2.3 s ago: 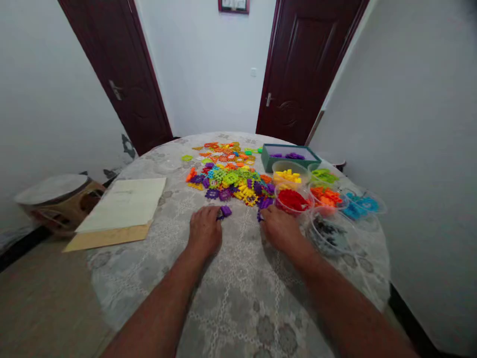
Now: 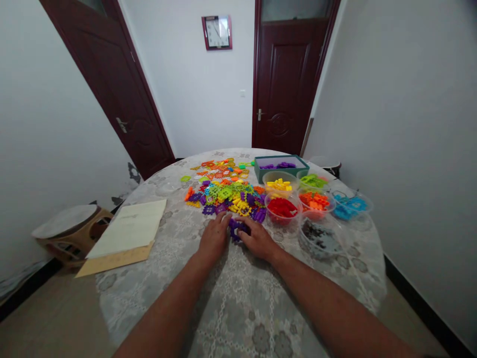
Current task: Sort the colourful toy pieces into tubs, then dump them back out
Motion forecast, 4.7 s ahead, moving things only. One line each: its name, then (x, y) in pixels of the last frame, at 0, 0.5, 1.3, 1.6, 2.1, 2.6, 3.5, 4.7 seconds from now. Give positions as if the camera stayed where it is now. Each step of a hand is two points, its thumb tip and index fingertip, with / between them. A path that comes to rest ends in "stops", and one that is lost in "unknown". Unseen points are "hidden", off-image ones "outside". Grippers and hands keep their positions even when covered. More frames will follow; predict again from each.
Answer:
bunch of purple toy pieces: (238, 230) (247, 220) (242, 223) (250, 216) hidden hidden hidden hidden
bunch of purple toy pieces: hidden hidden (256, 213) (256, 213) (256, 213) (251, 205) (243, 241) (254, 233)
left hand: (222, 231)/(232, 218) (224, 229)/(227, 224) (239, 233)/(238, 226) (236, 231)/(235, 232) (234, 230)/(235, 234) (235, 230)/(236, 232) (232, 229)/(236, 225) (251, 241)/(246, 230)
right hand: (240, 232)/(233, 220) (248, 223)/(244, 212) (240, 225)/(240, 214) (251, 216)/(246, 209) unknown

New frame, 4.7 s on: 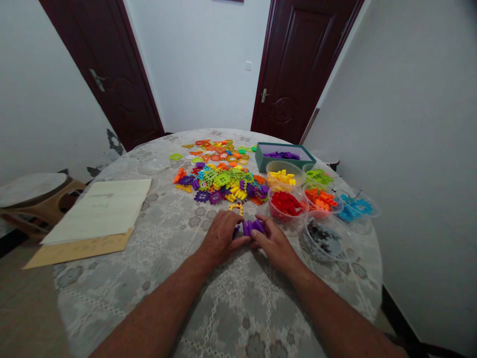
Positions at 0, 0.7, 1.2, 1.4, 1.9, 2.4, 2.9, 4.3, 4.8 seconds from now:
bunch of purple toy pieces: (252, 228) (257, 230) (252, 234) (260, 238) (288, 144) hidden hidden hidden hidden
heap of mixed colourful toy pieces: (219, 184) (219, 184) (219, 184) (219, 184) (219, 184) (219, 184) (219, 184) (226, 189) (223, 193)
left hand: (250, 238)/(245, 225) (232, 237)/(235, 224) (244, 246)/(251, 224) (232, 233)/(238, 224) (229, 228)/(233, 228) (229, 227)/(233, 229) (223, 220)/(227, 221) (203, 166)/(198, 167) (203, 179)/(199, 178)
right hand: (253, 231)/(254, 216) (256, 234)/(253, 221) (252, 239)/(248, 230) (257, 244)/(251, 235) (279, 150)/(282, 144) (265, 167)/(261, 162) (232, 225)/(223, 225) (231, 229)/(224, 231) (233, 224)/(225, 222)

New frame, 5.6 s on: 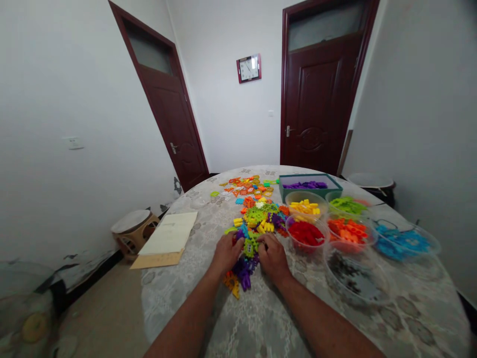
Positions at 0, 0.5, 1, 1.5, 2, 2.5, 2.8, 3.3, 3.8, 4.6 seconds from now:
left hand: (241, 238)/(239, 233) (243, 294)/(232, 258) (244, 294)/(235, 261) (242, 295)/(235, 262) (243, 297)/(236, 263) (247, 297)/(238, 264) (246, 294)/(237, 263) (242, 293)/(234, 261) (246, 286)/(239, 249) (233, 271)/(232, 251)
right hand: (263, 245)/(256, 244) (262, 245)/(255, 244) (260, 245)/(253, 245) (260, 246)/(253, 246) (260, 248)/(254, 248) (261, 248)/(255, 247) (261, 247)/(254, 247) (260, 247)/(254, 247) (260, 248)/(254, 249) (256, 252)/(251, 249)

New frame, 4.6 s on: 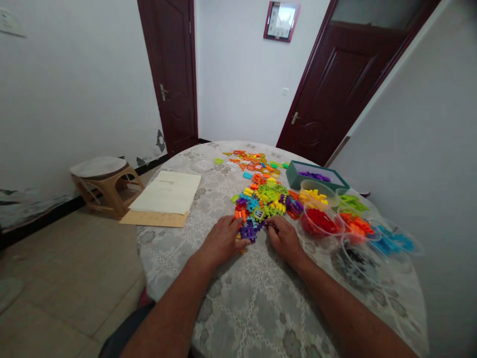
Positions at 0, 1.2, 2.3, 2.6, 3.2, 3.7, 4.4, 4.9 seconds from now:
bunch of purple toy pieces: (250, 231) (262, 229) (258, 230) (269, 236) (329, 173) hidden hidden hidden
light blue gear ring piece: hidden (255, 229) (253, 228) (253, 228) (253, 228) (253, 228) (252, 229) (238, 221)
left hand: (246, 242)/(245, 223) (253, 241)/(257, 233) (259, 236)/(263, 227) (254, 231)/(258, 222) (235, 218)/(237, 213) (233, 225)/(237, 221) (243, 231)/(249, 220) (234, 219)/(236, 214)
right hand: (271, 228)/(265, 225) (272, 222)/(270, 222) (258, 232)/(257, 229) (273, 236)/(270, 234) (332, 167)/(331, 163) (271, 228)/(266, 221) (260, 232)/(256, 236) (257, 237)/(255, 235)

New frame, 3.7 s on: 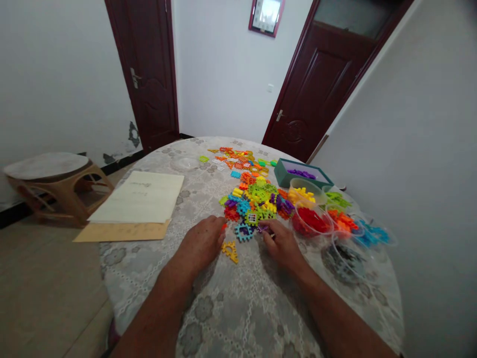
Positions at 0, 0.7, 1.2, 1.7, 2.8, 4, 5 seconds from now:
light blue gear ring piece: (244, 233) (244, 235) (228, 226) (225, 227) (236, 237) (227, 229) (233, 247)
purple square toothed piece: hidden (251, 237) (246, 234) (251, 236) (249, 240) (258, 232) (208, 215)
left hand: (223, 232)/(227, 226) (235, 239)/(240, 225) (224, 226)/(225, 219) (223, 228)/(225, 218) (242, 245)/(246, 229) (225, 233)/(228, 231) (206, 215)/(208, 208)
right hand: (264, 232)/(258, 225) (253, 239)/(249, 243) (249, 242)/(247, 240) (259, 234)/(255, 237) (256, 235)/(255, 240) (264, 230)/(264, 231) (239, 254)/(235, 236)

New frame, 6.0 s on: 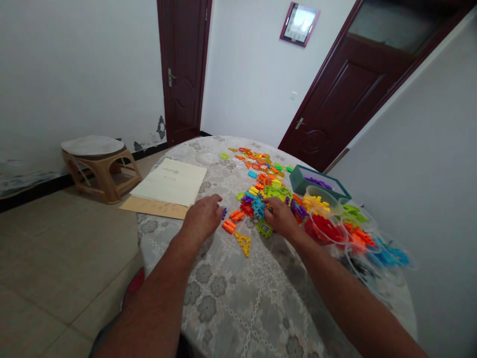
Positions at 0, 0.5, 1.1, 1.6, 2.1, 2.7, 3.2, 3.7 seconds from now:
light blue gear ring piece: (261, 207) (257, 210) (265, 211) (254, 216) (254, 219) stops
light blue gear piece: (257, 206) (255, 208) (263, 210) (253, 215) (252, 218) (244, 211) (253, 217) (253, 218)
left hand: (220, 208)/(220, 201) (224, 209)/(224, 202) (240, 212)/(241, 204) (250, 220)/(252, 209) (255, 225)/(257, 213) (243, 217)/(243, 202) (254, 224)/(251, 208) (254, 222)/(253, 209)
right hand: (265, 210)/(260, 202) (259, 217)/(255, 206) (270, 210)/(270, 210) (258, 214)/(256, 212) (258, 216)/(258, 209) (258, 221)/(256, 219) (260, 224)/(255, 221) (262, 221)/(253, 211)

